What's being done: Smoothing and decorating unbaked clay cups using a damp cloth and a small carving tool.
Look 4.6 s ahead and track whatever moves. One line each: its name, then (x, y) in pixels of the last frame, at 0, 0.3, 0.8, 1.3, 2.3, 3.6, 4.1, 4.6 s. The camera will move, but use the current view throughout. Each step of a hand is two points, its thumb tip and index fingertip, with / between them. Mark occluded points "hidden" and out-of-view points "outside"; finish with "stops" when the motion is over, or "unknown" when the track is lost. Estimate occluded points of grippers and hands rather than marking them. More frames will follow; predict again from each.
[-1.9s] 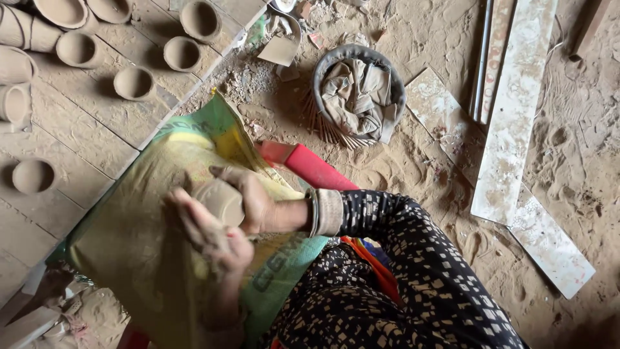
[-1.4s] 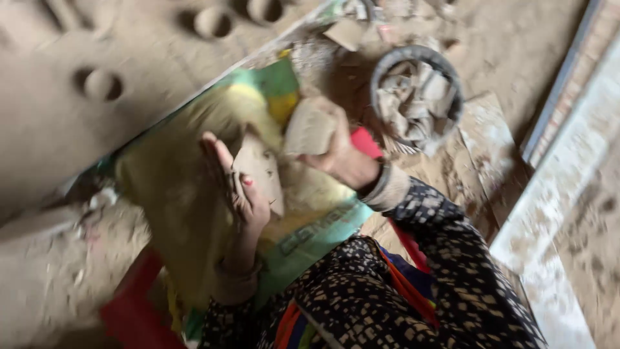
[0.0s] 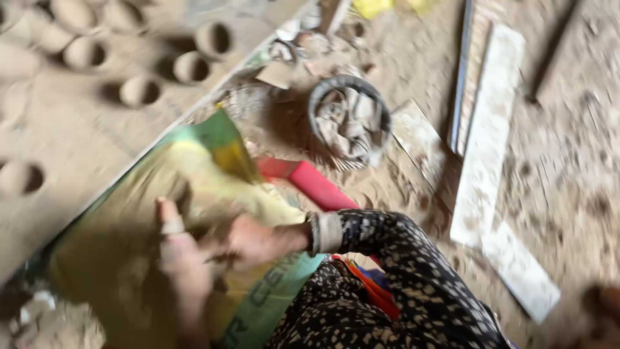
small ribbed clay cup: (208, 242) (202, 230) (194, 236) (222, 242) (222, 239) (225, 240) (233, 228) (223, 242)
clay-stained smoothing cloth: (174, 229) (183, 227) (164, 230) (181, 234) (191, 226) (202, 241) (203, 227) (191, 230)
left hand: (188, 228)/(174, 201) (177, 232)/(167, 201) (167, 238)/(179, 219) (194, 238)/(184, 215) (200, 229)/(192, 209) (199, 232)/(203, 215) (212, 234)/(204, 219) (207, 240)/(201, 222)
right hand: (218, 261)/(195, 254) (212, 259)/(198, 251) (216, 267)/(189, 256) (227, 256)/(210, 252) (237, 239)/(223, 241) (243, 243)/(232, 242) (244, 237)/(235, 241) (239, 245)/(222, 244)

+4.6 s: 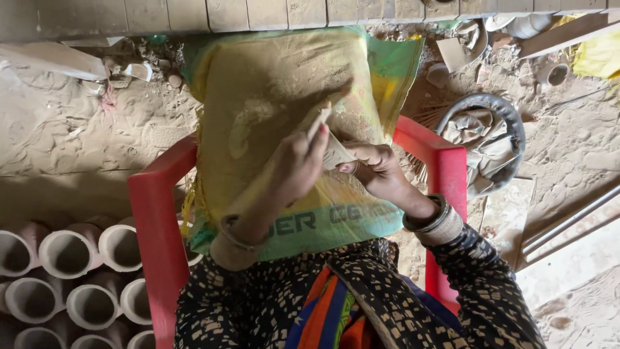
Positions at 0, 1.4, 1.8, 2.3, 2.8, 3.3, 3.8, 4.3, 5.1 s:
small ribbed clay cup: (336, 153) (353, 131) (356, 120) (358, 127) (357, 121) (359, 122) (331, 153) (331, 149) (364, 156)
clay-stained smoothing cloth: (319, 121) (335, 135) (331, 128) (335, 118) (295, 105) (306, 128) (307, 104) (333, 108) (347, 166)
left hand: (324, 141)/(329, 123) (340, 159)/(342, 127) (361, 156)/(357, 127) (357, 148)/(354, 120) (300, 126)/(305, 118) (308, 143)/(308, 118) (290, 119)/(306, 98) (298, 110)/(335, 97) (363, 191)/(359, 126)
right hand: (344, 167)/(336, 155) (372, 137)/(355, 115) (372, 128)/(360, 114) (371, 128)/(362, 117) (378, 123)/(360, 110) (388, 116)/(364, 107) (357, 158)/(347, 142) (330, 174)/(351, 130) (348, 178)/(365, 124)

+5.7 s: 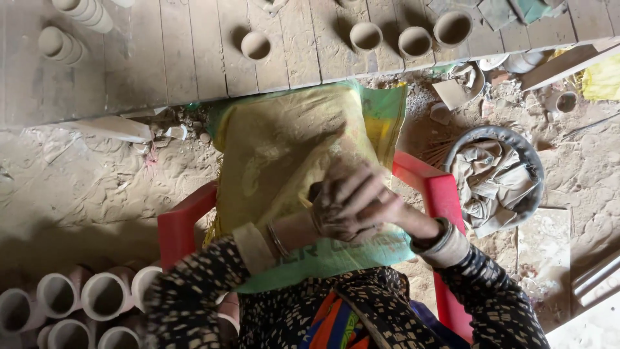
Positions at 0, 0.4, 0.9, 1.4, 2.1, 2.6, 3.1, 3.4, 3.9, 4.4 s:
small ribbed clay cup: (368, 178) (374, 173) hidden hidden hidden (354, 181) (358, 188) (353, 189) (344, 192) (340, 201)
clay-stained smoothing cloth: (319, 192) (374, 212) (330, 186) (317, 175) (307, 175) (336, 214) (337, 218) (337, 221) (338, 227) (317, 179)
left hand: (361, 186)/(354, 145) (354, 148)/(365, 128) (381, 226)/(395, 173) (381, 226)/(388, 188) (406, 147)/(396, 133) (342, 143)/(357, 131) (346, 160)/(350, 139) (342, 151)/(345, 127) (338, 159)/(351, 141) (346, 165)/(355, 142)
right hand: (360, 202)/(356, 186) (375, 169)/(363, 159) (364, 190)/(361, 157) (349, 196)/(341, 180) (358, 186)/(359, 176) (360, 172)/(352, 159) (352, 181)/(350, 176) (357, 183)/(350, 174) (347, 187)/(348, 179) (352, 181)/(348, 179)

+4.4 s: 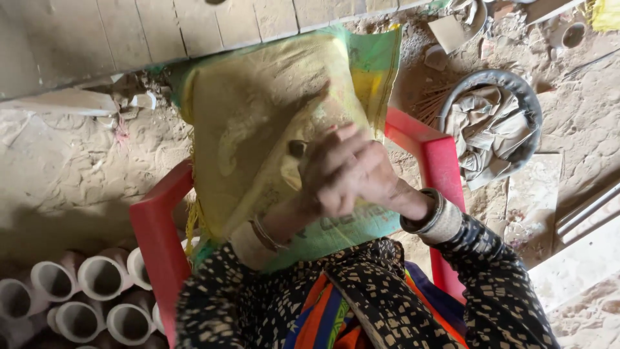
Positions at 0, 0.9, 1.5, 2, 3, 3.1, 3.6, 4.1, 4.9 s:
small ribbed clay cup: (329, 170) (322, 186) (367, 144) (351, 148) (354, 137) (354, 135) (357, 126) (364, 141) (375, 126)
clay-stained smoothing cloth: (298, 150) (328, 143) (309, 146) (310, 152) (296, 90) (298, 110) (327, 149) (312, 93) (359, 145)
left hand: (331, 131)/(341, 103) (308, 112)/(324, 98) (298, 135)/(297, 132) (360, 175)/(365, 154) (340, 149)/(350, 143) (351, 151)/(360, 143) (365, 143)/(365, 130) (353, 150)/(364, 142) (374, 164)/(379, 145)
right hand: (340, 148)/(337, 144) (320, 178)/(323, 171) (389, 112)/(350, 120) (364, 121)/(342, 126) (364, 103)/(347, 119) (368, 103)/(349, 115) (382, 105)/(370, 95) (372, 124)/(364, 117) (381, 120)/(367, 102)

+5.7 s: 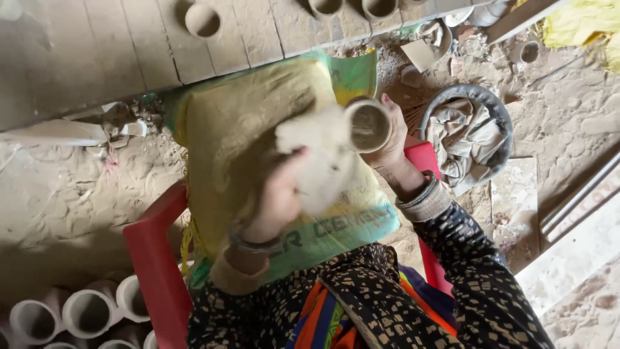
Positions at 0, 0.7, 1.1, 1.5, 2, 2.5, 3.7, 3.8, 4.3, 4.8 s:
small ribbed clay cup: (368, 126) (329, 131) (356, 112) (344, 145) (349, 151) (336, 157) (343, 143) (351, 154) (353, 168) (342, 166)
clay-stained smoothing cloth: (320, 155) (304, 148) (277, 132) (250, 135) (257, 136) (287, 151) (330, 168) (338, 164) (330, 175) (310, 168)
left hand: (299, 154)/(309, 143) (275, 141)/(283, 123) (262, 144)/(273, 135) (239, 144)/(245, 129) (257, 162)/(255, 154) (340, 176)/(345, 154) (348, 166)/(347, 161) (354, 171)/(352, 163) (345, 174)/(348, 169) (339, 171)/(345, 166)
right hand: (390, 96)/(353, 102) (350, 143)/(356, 115) (340, 135)/(352, 110) (364, 125)/(335, 121) (358, 122)/(330, 131) (345, 137)/(332, 132) (348, 134)/(333, 132) (350, 146)/(337, 139) (350, 144)/(336, 146) (344, 139)/(330, 147)

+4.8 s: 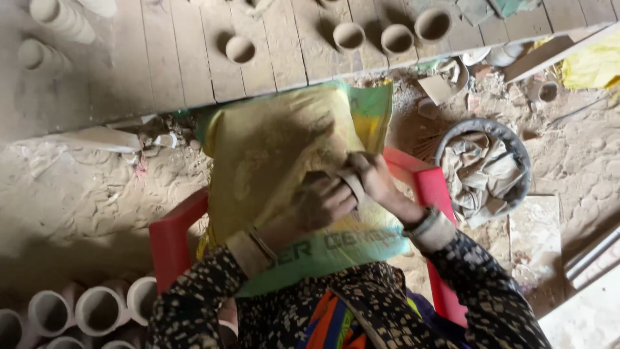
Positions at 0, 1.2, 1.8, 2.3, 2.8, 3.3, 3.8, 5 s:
small ribbed clay cup: (355, 182) (359, 182) (350, 180) (347, 169) (333, 163) (376, 126) (325, 165) (357, 166)
clay-stained smoothing cloth: (325, 180) (346, 189) (320, 177) (313, 166) (320, 172) (283, 155) (313, 155) (332, 182)
left hand: (352, 185)/(357, 180) (358, 191)/(362, 186) (356, 191)/(352, 187) (348, 179)/(346, 170) (299, 155)/(304, 138) (269, 155)/(286, 138) (298, 158)/(312, 146) (356, 195)/(356, 176)
right hand: (358, 156)/(344, 164) (366, 171)/(351, 159) (350, 169)/(342, 159) (356, 144)/(343, 157) (338, 174)/(341, 153) (386, 139)/(375, 118) (323, 181)/(314, 169) (367, 150)/(350, 151)

